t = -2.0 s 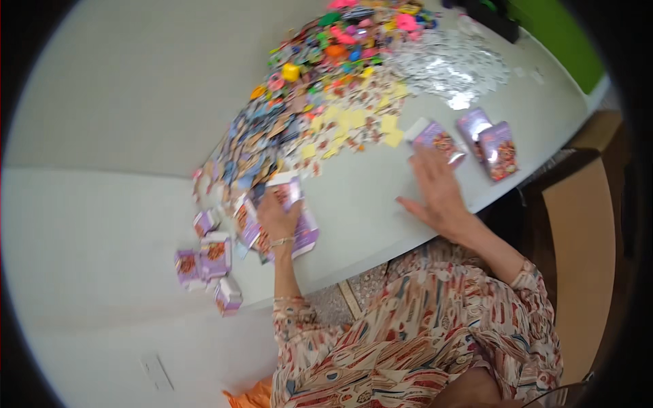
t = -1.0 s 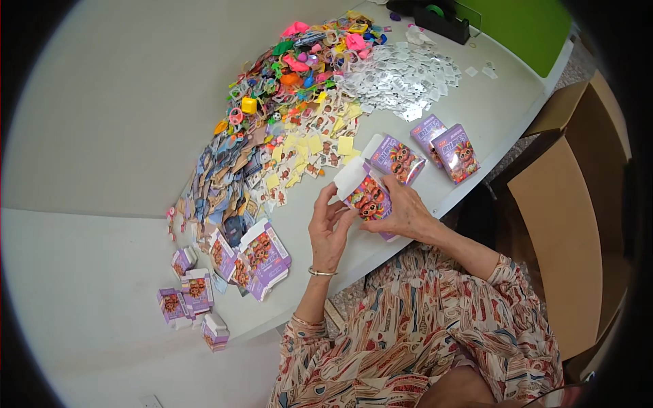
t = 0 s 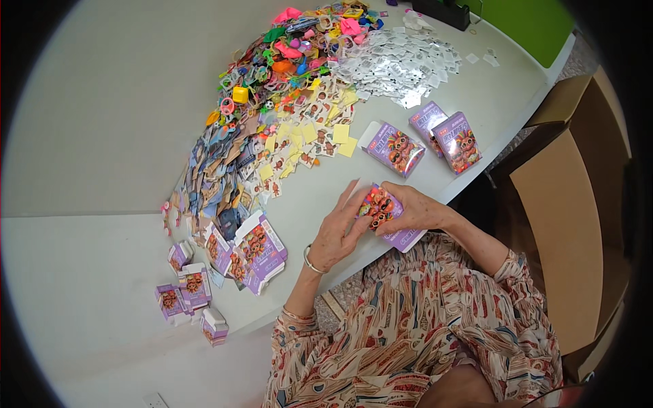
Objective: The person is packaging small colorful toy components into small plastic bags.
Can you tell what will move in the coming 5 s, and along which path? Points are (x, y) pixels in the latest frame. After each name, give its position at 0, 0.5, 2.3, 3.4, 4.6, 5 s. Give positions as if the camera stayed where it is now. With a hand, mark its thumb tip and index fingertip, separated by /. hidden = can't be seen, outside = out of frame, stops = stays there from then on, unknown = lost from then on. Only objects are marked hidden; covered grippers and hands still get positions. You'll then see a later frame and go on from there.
purple printed toy box: (384, 212) (385, 215) (396, 189) (392, 192) (386, 190) (388, 201)
light blue picture card: hidden hidden hidden hidden (320, 167) (369, 186)
left hand: (369, 217)/(365, 183) (359, 202)/(362, 188) (345, 134)/(333, 127) (232, 184)/(225, 184) (293, 164)/(297, 160) (358, 180)/(357, 173)
right hand: (380, 234)/(379, 205) (381, 235)/(383, 206) (395, 217)/(408, 169) (396, 215)/(404, 162) (394, 219)/(404, 166) (391, 226)/(400, 185)

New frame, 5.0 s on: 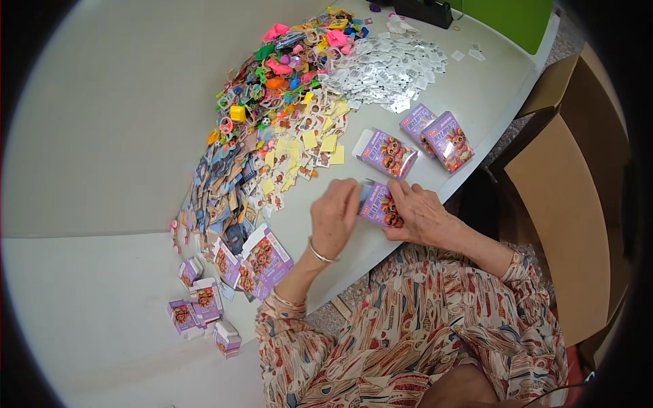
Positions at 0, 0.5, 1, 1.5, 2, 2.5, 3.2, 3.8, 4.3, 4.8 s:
purple printed toy box: (385, 206) (386, 196) (387, 192) (389, 194) (387, 192) (384, 189) (385, 190) (389, 185) (407, 163) (411, 158)
small cartoon sticker: hidden hidden (331, 158) (363, 172) hidden hidden hidden hidden hidden hidden
small white sachets: hidden hidden hidden hidden hidden hidden (355, 113) (339, 120) (339, 116) (342, 110)
left hand: (354, 188)/(352, 182) (333, 145)/(324, 144) (323, 154)/(325, 153) (356, 171)/(357, 166) (355, 137)/(355, 137) (357, 85)/(345, 81) (341, 117)/(345, 121) (327, 122)/(331, 118) (327, 118)/(329, 113) (330, 109)/(331, 107)
right hand: (390, 230)/(396, 189) (398, 222)/(406, 183) (397, 219)/(407, 181) (396, 221)/(407, 183) (397, 218)/(407, 179) (394, 215)/(403, 173) (396, 216)/(403, 173) (398, 213)/(409, 175) (409, 195)/(426, 149) (411, 193)/(430, 154)

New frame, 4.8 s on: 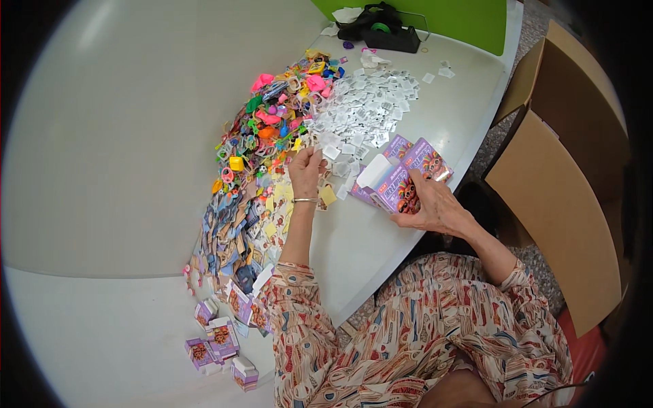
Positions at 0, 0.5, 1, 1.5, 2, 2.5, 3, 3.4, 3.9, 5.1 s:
purple printed toy box: (395, 188) (398, 170) (391, 176) (346, 197) (361, 178) (384, 172) (383, 190) (373, 202) (361, 223) (352, 218)
small white sachets: (330, 151) (328, 158) (334, 171) (338, 214) (330, 229) (330, 229) (347, 220) (347, 217) (326, 213) hidden
left hand: (318, 151)/(320, 150) (316, 161)/(307, 150) (322, 175)/(324, 170) (332, 211)/(336, 209) (326, 229)/(318, 220) (375, 226)/(366, 218) (344, 217)/(348, 214) (335, 215)/(342, 211) (317, 214)/(320, 210) (341, 229)/(329, 212)
right hand: (398, 220)/(413, 180) (396, 196)/(410, 162) (392, 209)/(403, 165) (354, 217)/(343, 190) (363, 186)/(352, 183) (390, 181)/(373, 177) (387, 199)/(371, 192) (379, 214)/(362, 202) (370, 249)/(366, 203) (359, 243)/(358, 193)

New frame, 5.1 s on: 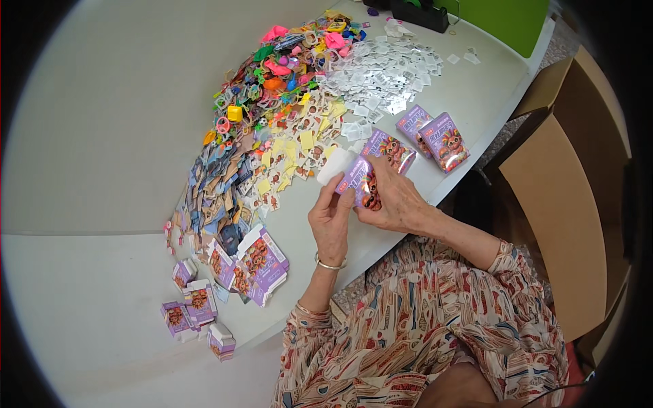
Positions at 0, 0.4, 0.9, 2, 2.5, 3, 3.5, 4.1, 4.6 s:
purple printed toy box: (359, 183) (366, 190) (376, 188) (391, 206) (403, 218) (410, 239) (385, 206) (379, 210) (383, 204)
left hand: (346, 192)/(335, 173) (361, 198)/(353, 176) (359, 186)/(357, 172) (363, 222)/(369, 198) (379, 260)/(392, 236) (380, 280)/(392, 254) (286, 205)/(280, 198) (262, 147)/(255, 148) (269, 123)/(263, 120)
right hand: (362, 210)/(368, 157) (366, 211)/(363, 161) (374, 207)/(377, 153) (388, 238)/(386, 177) (401, 256)/(412, 201) (411, 269)/(416, 215) (386, 229)/(386, 180) (380, 231)/(382, 181) (384, 229)/(388, 179)

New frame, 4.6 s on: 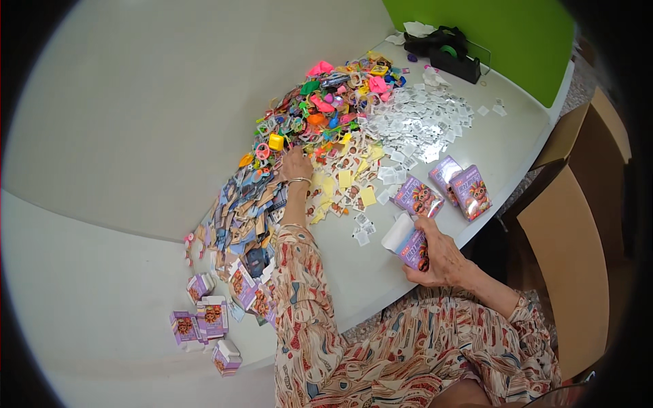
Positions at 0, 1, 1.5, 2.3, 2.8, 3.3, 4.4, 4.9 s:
purple printed toy box: (410, 246) (407, 244) (413, 242) (407, 226) (402, 231) (402, 230) (406, 229) (408, 223)
small plastic toy ring: hidden hidden hidden (335, 178) (394, 205) (393, 212) (391, 226) hidden
left hand: (306, 156)/(300, 152) (306, 147)/(305, 144) (306, 148)/(304, 143) (328, 173)/(334, 171) (391, 214)/(389, 207) (389, 220)/(388, 212) (383, 221)/(384, 218) (384, 228)/(378, 210)
right hand: (408, 269)/(417, 224) (405, 266)/(412, 222) (410, 265)/(419, 220) (404, 249)/(414, 204) (400, 249)/(406, 205) (398, 248)/(407, 205) (402, 248)/(412, 206) (401, 243)/(418, 198)

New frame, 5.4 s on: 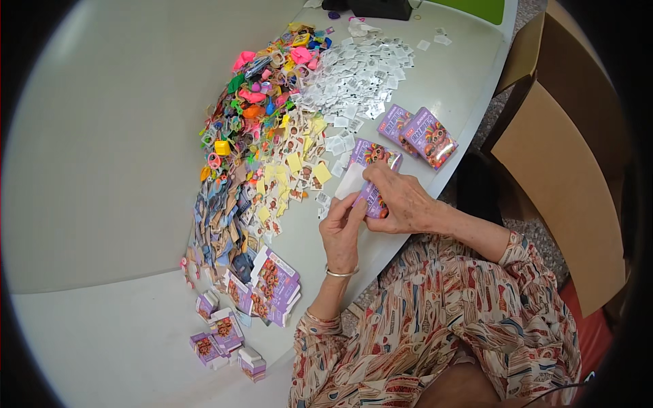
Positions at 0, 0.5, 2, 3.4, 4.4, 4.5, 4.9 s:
purple printed toy box: (370, 198) (375, 199) (461, 121) (392, 105) (397, 107) stops
purple printed toy box: (375, 157) (375, 157) (375, 157) (367, 164) (403, 185) (402, 194) (411, 209)
purple printed toy box: (430, 138) (430, 138) (429, 136) hidden (395, 121) stops
left hand: (364, 206)/(352, 186) (358, 200)/(357, 186) (439, 183)/(425, 134) (390, 188)/(356, 143) (335, 217)/(320, 207) (331, 217)/(319, 208) (323, 214)/(318, 211)
right hand: (370, 215)/(369, 174) (374, 220)/(370, 167) (445, 144)/(470, 93) (374, 149)/(376, 91) (415, 206)/(411, 161) (414, 211)/(408, 167) (411, 229)/(403, 182)

